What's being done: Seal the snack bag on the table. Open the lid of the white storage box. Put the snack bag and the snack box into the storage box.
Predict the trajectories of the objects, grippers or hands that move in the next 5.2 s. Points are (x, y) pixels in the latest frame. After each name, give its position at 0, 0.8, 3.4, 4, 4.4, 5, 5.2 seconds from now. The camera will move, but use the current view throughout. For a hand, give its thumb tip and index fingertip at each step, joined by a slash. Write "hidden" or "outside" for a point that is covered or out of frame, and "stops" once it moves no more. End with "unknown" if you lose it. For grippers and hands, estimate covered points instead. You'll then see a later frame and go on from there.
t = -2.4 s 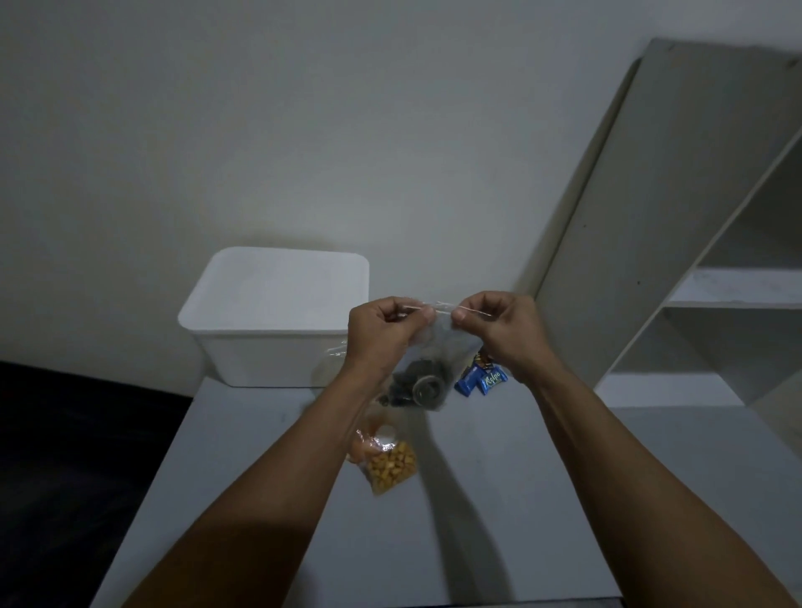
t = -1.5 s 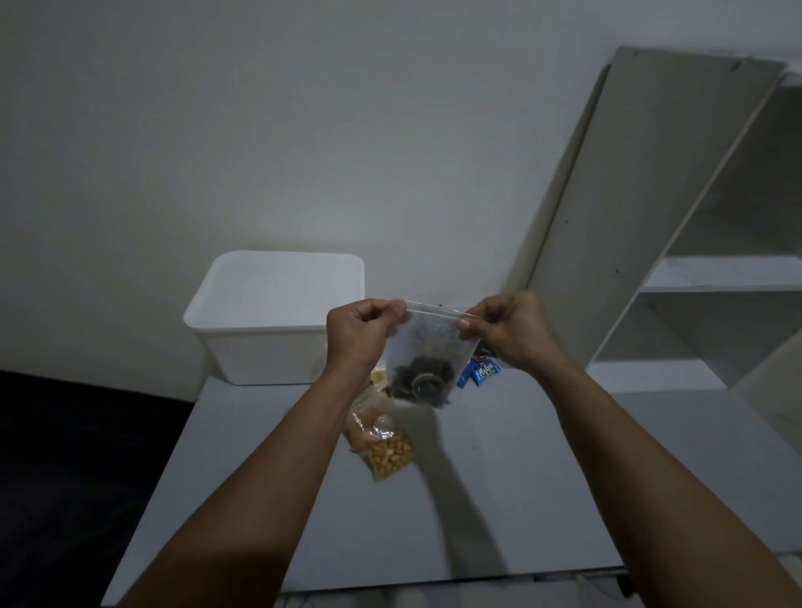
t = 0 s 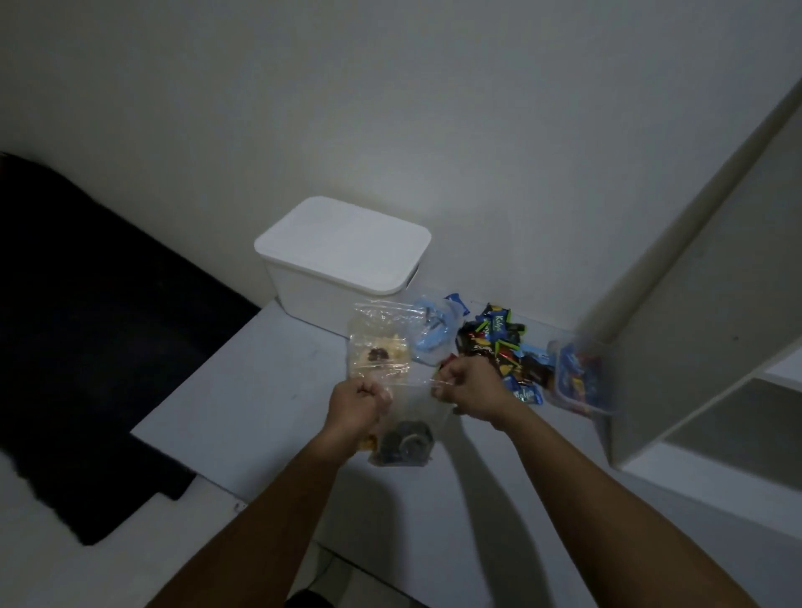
clear zip bag of dark snacks: (405, 429) (383, 423) (383, 423) (383, 423) (391, 435) (402, 244) (392, 230)
clear zip bag of small golden snacks: (367, 444) (367, 444) (367, 444) (367, 444) (370, 432) (355, 269) (345, 238)
white storage box lid: (345, 243) (346, 245) (257, 396) (264, 398) stops
left hand: (386, 402)/(389, 400) (276, 252)/(265, 260) (220, 365)/(205, 364) (333, 360)/(344, 348) (362, 381)/(368, 379) (344, 224)/(342, 226) (342, 203)/(341, 206)
right hand: (436, 390)/(437, 392) (391, 276)/(404, 284) (312, 403)/(330, 396) (390, 376)/(391, 354) (412, 392)/(414, 390) (432, 192)/(433, 200) (413, 192)/(410, 195)

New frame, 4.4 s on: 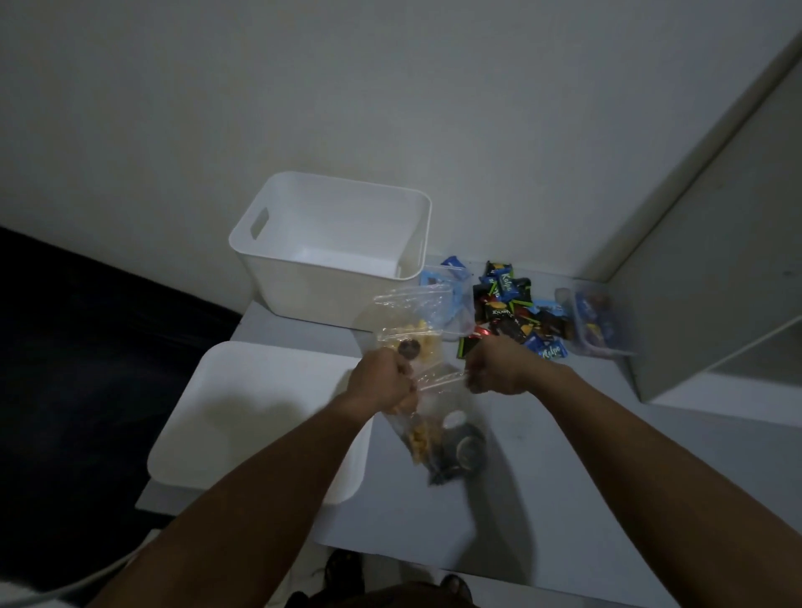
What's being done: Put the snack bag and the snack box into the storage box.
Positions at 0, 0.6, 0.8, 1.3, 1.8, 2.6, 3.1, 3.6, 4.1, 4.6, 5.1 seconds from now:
clear zip bag of dark snacks: (454, 432) (449, 225) (413, 205) (391, 245) (400, 257) (404, 264) (404, 264) (404, 264) (404, 264) hidden hidden
clear zip bag of small golden snacks: (419, 429) (389, 262) (359, 223) (368, 232) (375, 268) (391, 256) (390, 246) (384, 247) (384, 247) hidden hidden
clear zip bag of orange snacks: (408, 386) (408, 386) (408, 386) (408, 386) (408, 386) (408, 386) (408, 386) (408, 386) (433, 372) (456, 187) (398, 267)
clear zip bag of pale yellow sticks: (410, 338) (410, 338) (410, 338) (410, 338) (410, 338) (410, 338) (410, 338) (410, 338) (402, 348) (398, 206) (375, 255)
left hand: (408, 383)/(412, 377) (374, 210)/(371, 214) (353, 180)/(351, 184) (356, 187)/(357, 193) (389, 239)/(389, 241) (385, 279)/(385, 278) (388, 264)/(384, 261) (389, 298)/(381, 297) (388, 314)/(396, 308) (357, 109)/(359, 78) (365, 228)/(363, 212)
right hand: (470, 385)/(468, 380) (491, 158)/(488, 168) (445, 156)/(438, 160) (401, 209)/(398, 204) (414, 215)/(414, 210) (423, 247)/(433, 229) (433, 246)/(438, 244) (443, 282)/(447, 277) (454, 345)/(451, 341) (493, 131)/(481, 97) (406, 228)/(404, 229)

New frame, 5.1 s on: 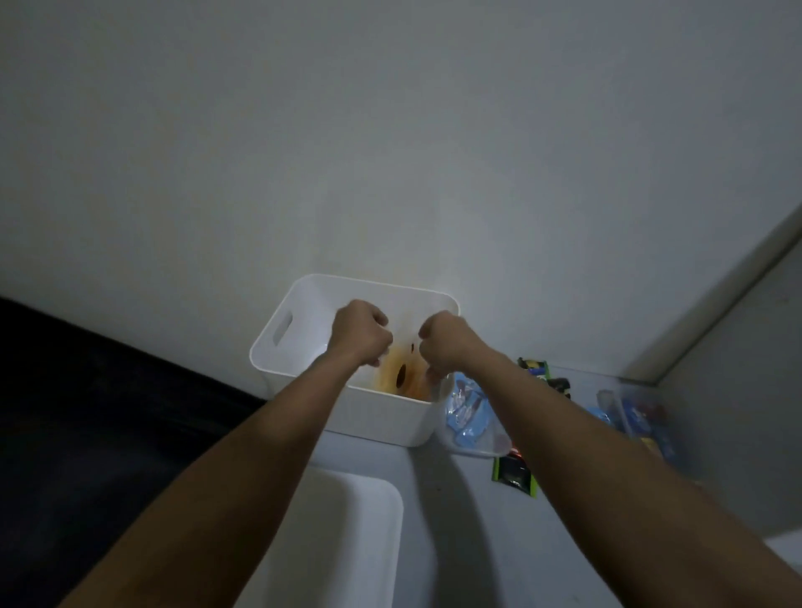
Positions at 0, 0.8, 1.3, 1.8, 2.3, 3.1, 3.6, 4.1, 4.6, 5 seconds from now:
clear tub of blue and red wafers: (648, 426) (645, 430) (642, 432) (634, 444) (551, 385) (469, 403) (505, 370) (422, 277) (336, 346) (334, 366)
clear tub of light blue packets: (472, 414) (472, 414) (472, 414) (472, 414) (472, 414) (476, 430) (515, 405) (425, 315) (336, 374) hidden
left hand: (387, 346)/(384, 325) (470, 342)/(447, 322) (622, 440)/(621, 443) (634, 463)/(628, 462) (544, 405)/(532, 398) (468, 429)/(469, 432) (513, 376)/(505, 390) (412, 280)/(400, 294) (320, 348)/(317, 352) (298, 314)/(297, 304)
right hand: (430, 345)/(428, 342) (557, 380)/(550, 380) (661, 438)/(681, 469) (662, 458)/(674, 473) (604, 412)/(602, 416) (503, 427)/(496, 429) (551, 386)/(544, 384) (461, 287)/(459, 288) (354, 355)/(356, 354) (345, 367)/(347, 368)

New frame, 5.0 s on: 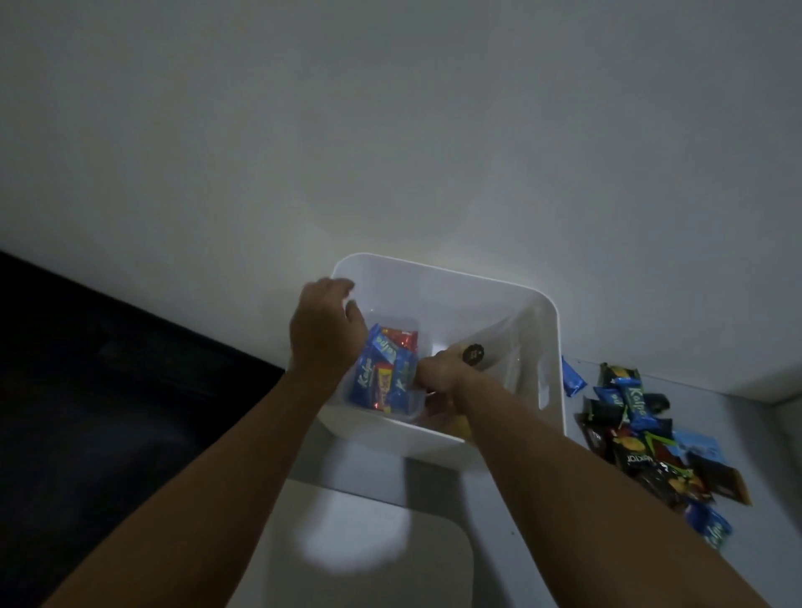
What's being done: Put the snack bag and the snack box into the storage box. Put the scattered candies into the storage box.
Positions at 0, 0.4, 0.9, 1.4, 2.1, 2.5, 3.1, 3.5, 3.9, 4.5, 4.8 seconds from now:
clear tub of blue and red wafers: (385, 367) (368, 361) (361, 355) stops
handful of red and black candies: (623, 523) (623, 523) (623, 523) (623, 523) (634, 521) (622, 526) (608, 354) (421, 341) (422, 394) stops
handful of blue wrapped candies: (708, 523) (708, 523) (708, 523) (708, 523) (685, 513) (677, 529) (670, 335) (463, 313) (442, 364) stops
handful of black-green and brown candies: hidden hidden hidden hidden (668, 494) (668, 494) (668, 494) (668, 494) (668, 494) (668, 494) (646, 501)
left hand: (349, 314)/(346, 297) (329, 309)/(323, 300) (526, 323)/(516, 296) (668, 540)/(661, 484) (648, 543)/(647, 489) (630, 565)/(636, 537) (643, 370)/(643, 364) (446, 358)/(423, 362) (447, 336)/(452, 363) (659, 424)/(665, 409) (648, 468)/(629, 415)
right hand: (404, 379)/(407, 380) (389, 381)/(401, 377) (571, 332)/(564, 338) (723, 515)/(723, 501) (697, 541)/(685, 499) (698, 546)/(691, 520) (683, 350)/(697, 344) (485, 316)/(483, 324) (522, 324)/(502, 313) (721, 448)/(731, 442) (675, 519)/(689, 476)

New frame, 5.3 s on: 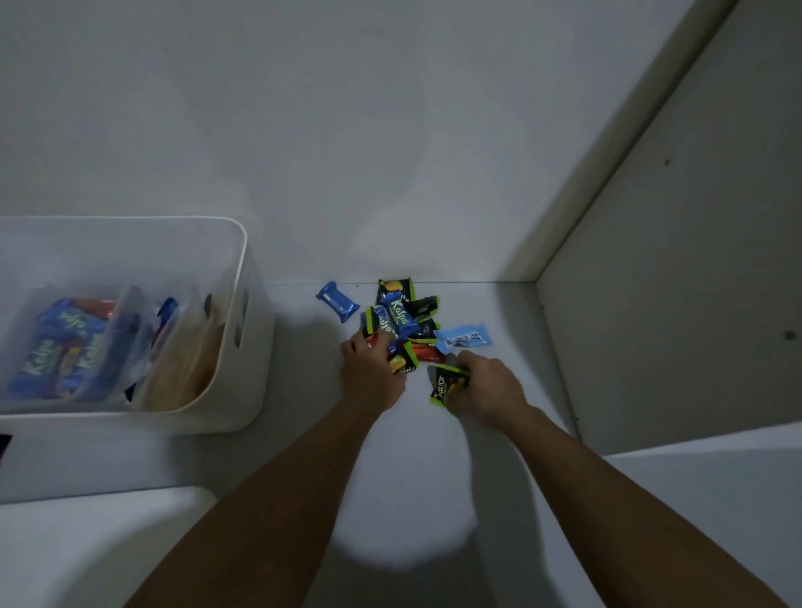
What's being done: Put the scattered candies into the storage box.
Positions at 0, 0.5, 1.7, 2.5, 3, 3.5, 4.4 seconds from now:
handful of brown, red and black candies: (390, 355) (368, 352) (131, 329) (154, 340) (154, 340) (154, 340) hidden
handful of black-green and brown candies: (451, 382) (453, 351) (182, 270) (170, 313) (170, 313) (170, 313) hidden
handful of blue wafer candies: (395, 317) (395, 317) (395, 317) (395, 317) (391, 316) (379, 322) (222, 233)
handful of red, green and light blue candies: (444, 342) (444, 342) (444, 342) (444, 342) (433, 343) (444, 340) (289, 175)
left hand: (404, 374)/(389, 340) (364, 375)/(372, 351) (90, 371)/(84, 306) (354, 321)/(357, 293) (384, 338)/(388, 305) (390, 340)/(384, 321) (202, 247)/(206, 235)
right hand: (451, 396)/(449, 373) (438, 376)/(442, 352) (89, 276)/(113, 281) (428, 308)/(444, 300) (399, 356)/(420, 311) (431, 343)/(441, 329) (237, 187)/(269, 181)

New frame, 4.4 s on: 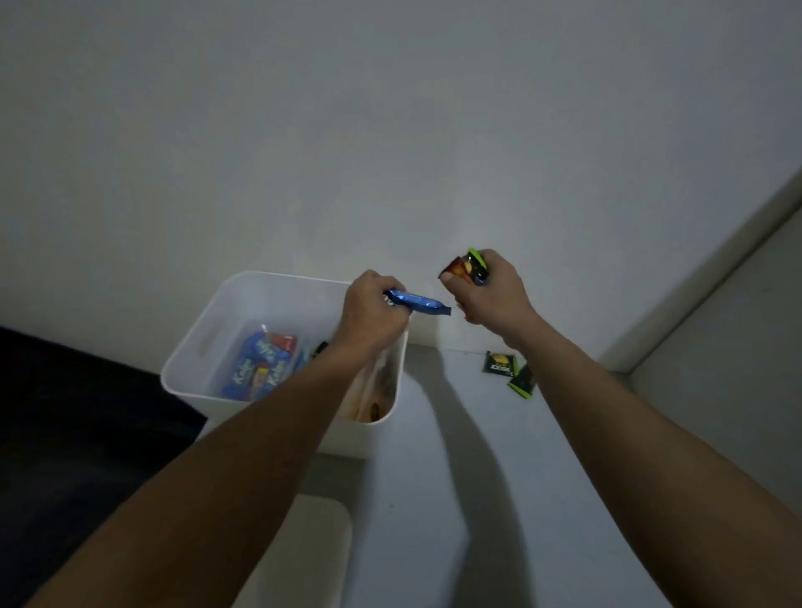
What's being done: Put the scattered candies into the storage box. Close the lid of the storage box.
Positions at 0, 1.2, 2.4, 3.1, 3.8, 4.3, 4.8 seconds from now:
white storage box lid: (288, 558) (288, 558) (288, 558) (288, 558) outside (175, 586) (241, 367)
handful of blue wafer candies: (411, 301) (317, 401) (317, 401) hidden hidden hidden hidden
handful of red, green and light blue candies: (466, 268) (337, 362) (337, 362) hidden hidden hidden hidden
black and green candy packet: (500, 364) (500, 364) (494, 386) (317, 370) hidden hidden hidden
black and green candy packet: (523, 381) (523, 381) (533, 407) (336, 333) hidden hidden hidden
left hand: (402, 309)/(406, 302) (462, 339)/(456, 325) (489, 393)/(490, 393) (302, 341)/(304, 312) (141, 544)/(119, 534) (80, 522)/(66, 532) (149, 317)/(138, 317)
right hand: (444, 275)/(459, 272) (525, 339)/(525, 342) (535, 410)/(537, 400) (352, 324)/(343, 299) (317, 580)/(331, 573) (304, 558)/(319, 531) (390, 387)/(377, 384)

